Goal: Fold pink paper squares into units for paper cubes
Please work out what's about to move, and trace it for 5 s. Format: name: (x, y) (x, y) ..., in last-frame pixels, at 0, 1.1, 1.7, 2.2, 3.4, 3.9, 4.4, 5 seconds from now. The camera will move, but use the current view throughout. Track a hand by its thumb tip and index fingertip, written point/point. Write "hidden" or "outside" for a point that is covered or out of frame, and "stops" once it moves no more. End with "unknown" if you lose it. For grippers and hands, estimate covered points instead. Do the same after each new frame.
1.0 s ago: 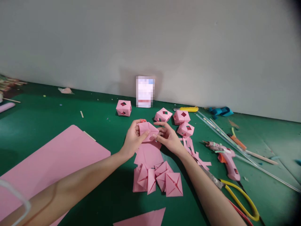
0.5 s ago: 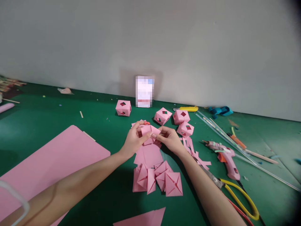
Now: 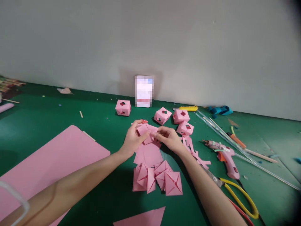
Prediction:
right hand: (152, 135)/(155, 136) (152, 135)/(155, 138) (152, 134)/(156, 138) (154, 131)/(157, 134) (157, 130)/(160, 133) (157, 129)/(158, 133) (152, 133)/(158, 138) (153, 133)/(159, 138)

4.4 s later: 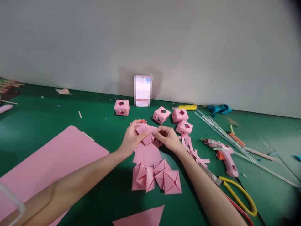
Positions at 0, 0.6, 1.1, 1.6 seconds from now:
left hand: (151, 130)/(145, 122) (151, 131)/(146, 124) (150, 131)/(144, 122) (149, 129)/(140, 119)

